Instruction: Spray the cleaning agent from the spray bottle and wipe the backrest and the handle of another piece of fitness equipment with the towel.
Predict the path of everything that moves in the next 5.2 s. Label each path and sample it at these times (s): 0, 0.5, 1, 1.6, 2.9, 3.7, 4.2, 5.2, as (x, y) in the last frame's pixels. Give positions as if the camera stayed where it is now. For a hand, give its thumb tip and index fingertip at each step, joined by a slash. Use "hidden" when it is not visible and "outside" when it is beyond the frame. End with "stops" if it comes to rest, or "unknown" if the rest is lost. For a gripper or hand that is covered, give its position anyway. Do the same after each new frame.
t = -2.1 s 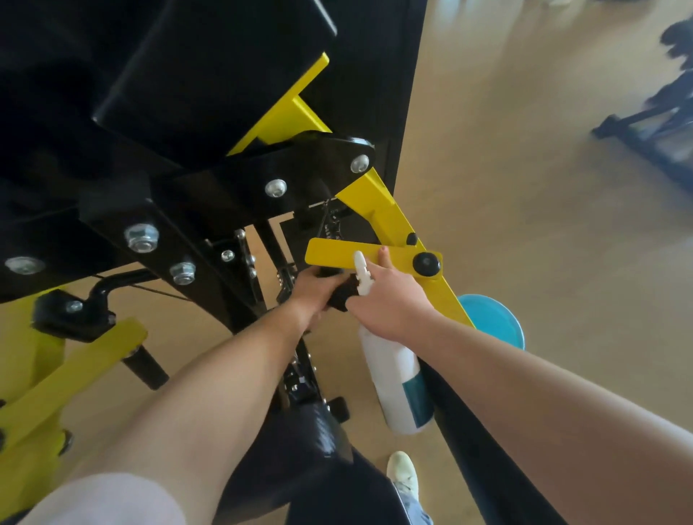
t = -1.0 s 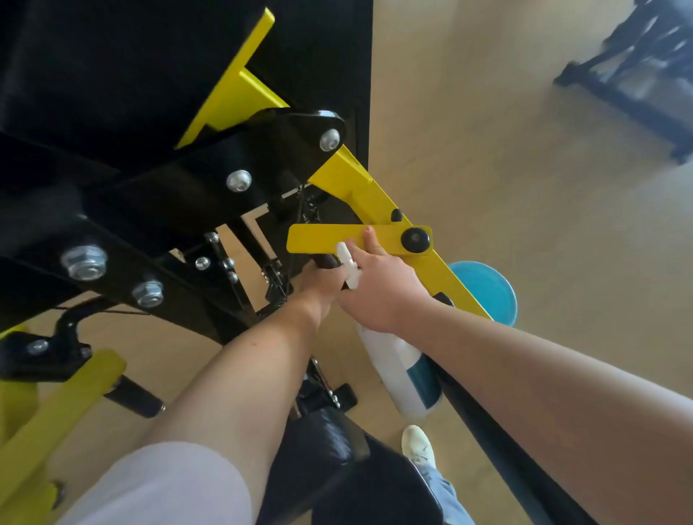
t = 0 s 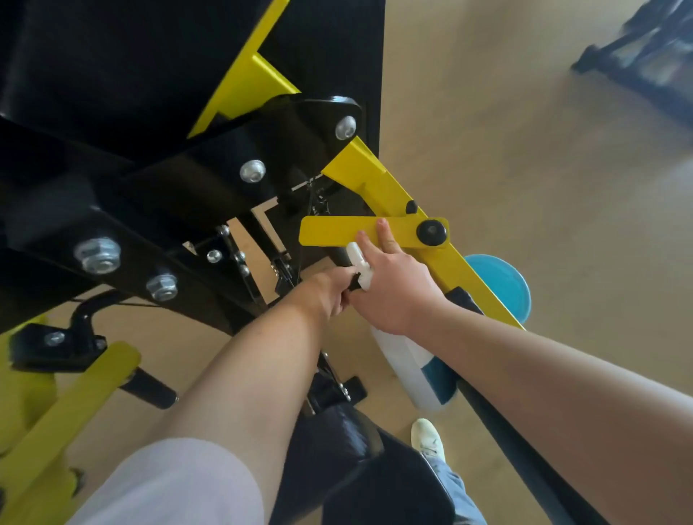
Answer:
white spray bottle with teal label: (403, 342) (400, 337) (370, 367) (244, 428) (225, 380) (226, 384) (219, 385) (249, 386)
dark gray and yellow towel: (353, 283) (338, 285) (264, 342) (170, 457) (119, 417) (146, 390) (148, 384) (178, 396)
left hand: (356, 270)/(362, 277) (363, 251)/(351, 267) (262, 324)/(257, 313) (93, 467)/(130, 458) (153, 397)/(108, 399) (164, 372)/(149, 377) (162, 366)/(160, 373) (149, 406)/(150, 407)
right hand: (353, 285)/(359, 226) (356, 287)/(352, 238) (299, 348)/(281, 331) (176, 477)/(154, 455) (125, 408)/(102, 370) (142, 404)/(129, 386) (134, 401)/(121, 382) (169, 404)/(93, 381)

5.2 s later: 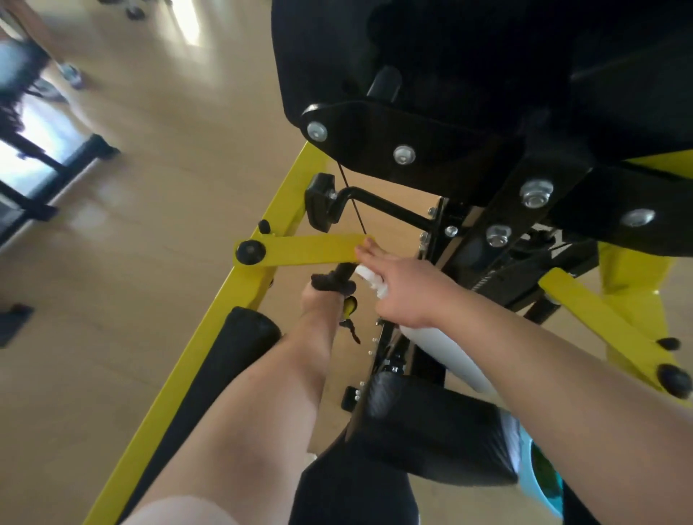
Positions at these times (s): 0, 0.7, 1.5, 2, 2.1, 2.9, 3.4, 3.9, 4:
white spray bottle with teal label: (435, 340) (420, 317) outside outside outside outside outside outside outside
dark gray and yellow towel: (339, 292) (365, 311) (407, 383) (368, 488) (367, 503) outside outside outside outside
left hand: (324, 281)/(317, 281) (390, 309)/(374, 299) (441, 401)/(439, 380) outside/(399, 457) outside/(395, 476) (351, 512)/(336, 503) (345, 493)/(333, 497) (322, 506)/(316, 515) (327, 510)/(320, 513)
right hand: (379, 298)/(353, 241) (431, 327)/(413, 295) (454, 433)/(454, 383) outside/(415, 473) outside/(414, 502) outside outside outside outside

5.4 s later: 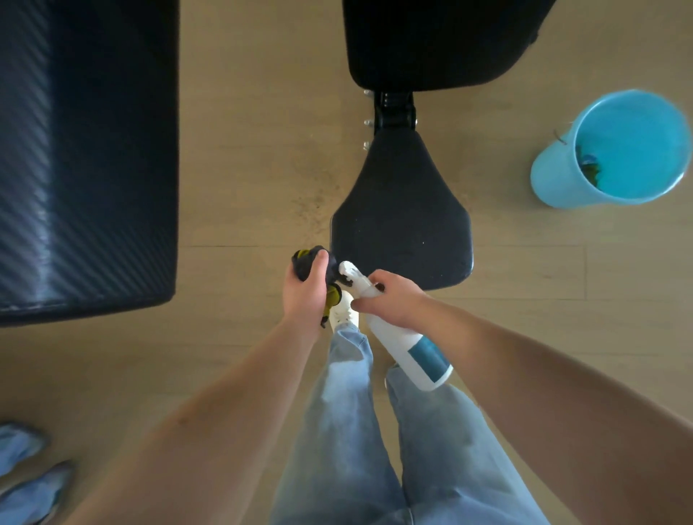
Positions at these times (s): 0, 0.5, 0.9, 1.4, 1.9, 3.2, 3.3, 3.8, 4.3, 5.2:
white spray bottle with teal label: (401, 336) (427, 314) (462, 305) (415, 289) (394, 266) (393, 219) (396, 213) (417, 207) (424, 242) (442, 293)
dark gray and yellow towel: (322, 279) (346, 244) (380, 233) (349, 224) (321, 212) (328, 195) (328, 192) (335, 186) (340, 198) (391, 243)
left hand: (322, 252)/(319, 256) (348, 217)/(341, 222) (387, 207)/(375, 210) (355, 197)/(349, 201) (326, 188)/(321, 193) (337, 182)/(338, 188) (340, 180)/(341, 186) (348, 175)/(348, 184) (357, 186)/(351, 198) (379, 228)/(390, 230)
right hand: (352, 301)/(362, 285) (387, 268)/(401, 262) (437, 256)/(452, 251) (378, 243)/(392, 236) (366, 217)/(381, 217) (364, 174)/(372, 174) (370, 164)/(381, 166) (396, 156)/(405, 168) (392, 203)/(397, 199) (416, 248)/(421, 246)

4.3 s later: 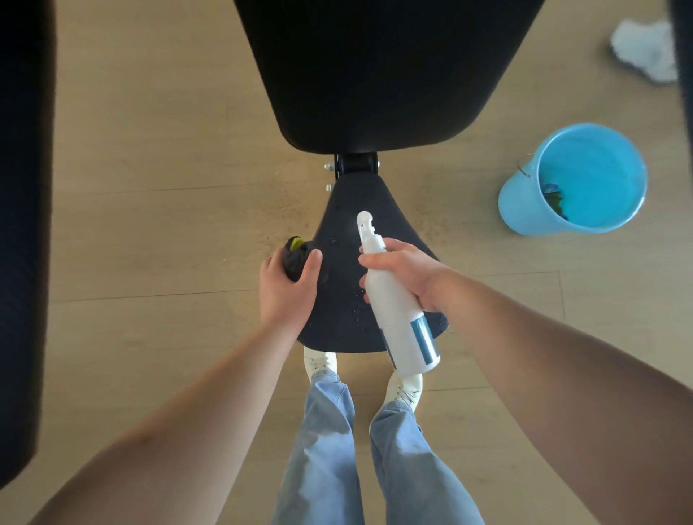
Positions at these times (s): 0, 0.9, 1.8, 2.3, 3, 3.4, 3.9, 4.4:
white spray bottle with teal label: (396, 303) (422, 360) (428, 321) (423, 285) (461, 314) (470, 334) (507, 354) (494, 350)
dark gray and yellow towel: (298, 260) (357, 317) (345, 278) (363, 208) (401, 260) (371, 201) (435, 278) (424, 255)
left hand: (316, 247)/(311, 257) (343, 299)/(354, 304) (390, 288)/(394, 261) (400, 211)/(400, 191) (430, 288)/(434, 268) (408, 201)/(396, 189) (466, 325)/(451, 332) (462, 271)/(455, 264)
right hand: (358, 262)/(364, 255) (388, 310)/(394, 305) (399, 275)/(401, 259) (397, 234)/(401, 225) (440, 266)/(444, 253) (445, 285)/(449, 267) (483, 300)/(484, 283) (475, 299)/(477, 281)

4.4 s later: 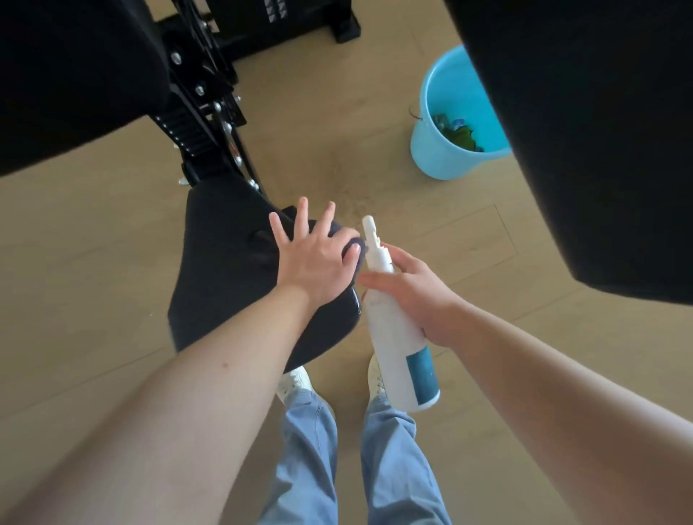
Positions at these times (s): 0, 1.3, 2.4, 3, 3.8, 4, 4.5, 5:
white spray bottle with teal label: (397, 327) (345, 322) (307, 318) (272, 314) (288, 272) (302, 287) (312, 329) (299, 314)
dark gray and yellow towel: (309, 244) (268, 317) (195, 283) (188, 298) (205, 225) (201, 273) (237, 339) (203, 238)
left hand: (352, 247)/(350, 240) (313, 342)/(317, 318) (234, 280)/(199, 254) (221, 272)/(174, 255) (225, 200)/(228, 205) (255, 254)/(265, 268) (280, 350)/(262, 313) (215, 224)/(195, 204)
right hand: (359, 277)/(357, 255) (296, 281)/(296, 245) (253, 278)/(258, 248) (215, 278)/(227, 250) (257, 225)/(263, 220) (264, 241)/(267, 226) (262, 286)/(268, 254) (254, 274)/(263, 245)

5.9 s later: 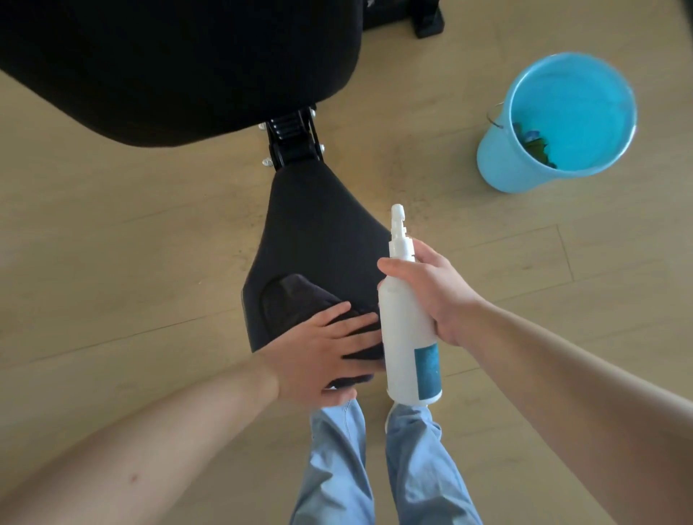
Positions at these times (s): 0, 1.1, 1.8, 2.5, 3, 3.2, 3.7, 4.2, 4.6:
white spray bottle with teal label: (408, 317) (479, 324) (461, 283) (407, 278) (365, 275) (364, 270) (356, 311) (385, 342) (393, 343)
dark gray and yellow towel: (314, 319) (378, 316) (349, 224) (283, 223) (297, 198) (291, 207) (265, 317) (266, 348) (269, 327)
left hand: (355, 386)/(385, 361) (429, 356)/(433, 336) (391, 205)/(369, 215) (280, 212)/(254, 225) (274, 167)/(268, 179) (284, 183)/(275, 202) (255, 306)/(252, 301) (282, 362)/(248, 316) (277, 373)/(288, 315)
right hand: (376, 262)/(381, 245) (466, 261)/(467, 255) (443, 227)/(450, 209) (375, 225)/(381, 206) (339, 223)/(342, 211) (344, 215)/(347, 207) (316, 258)/(327, 242) (354, 284)/(357, 273) (364, 289)/(367, 282)

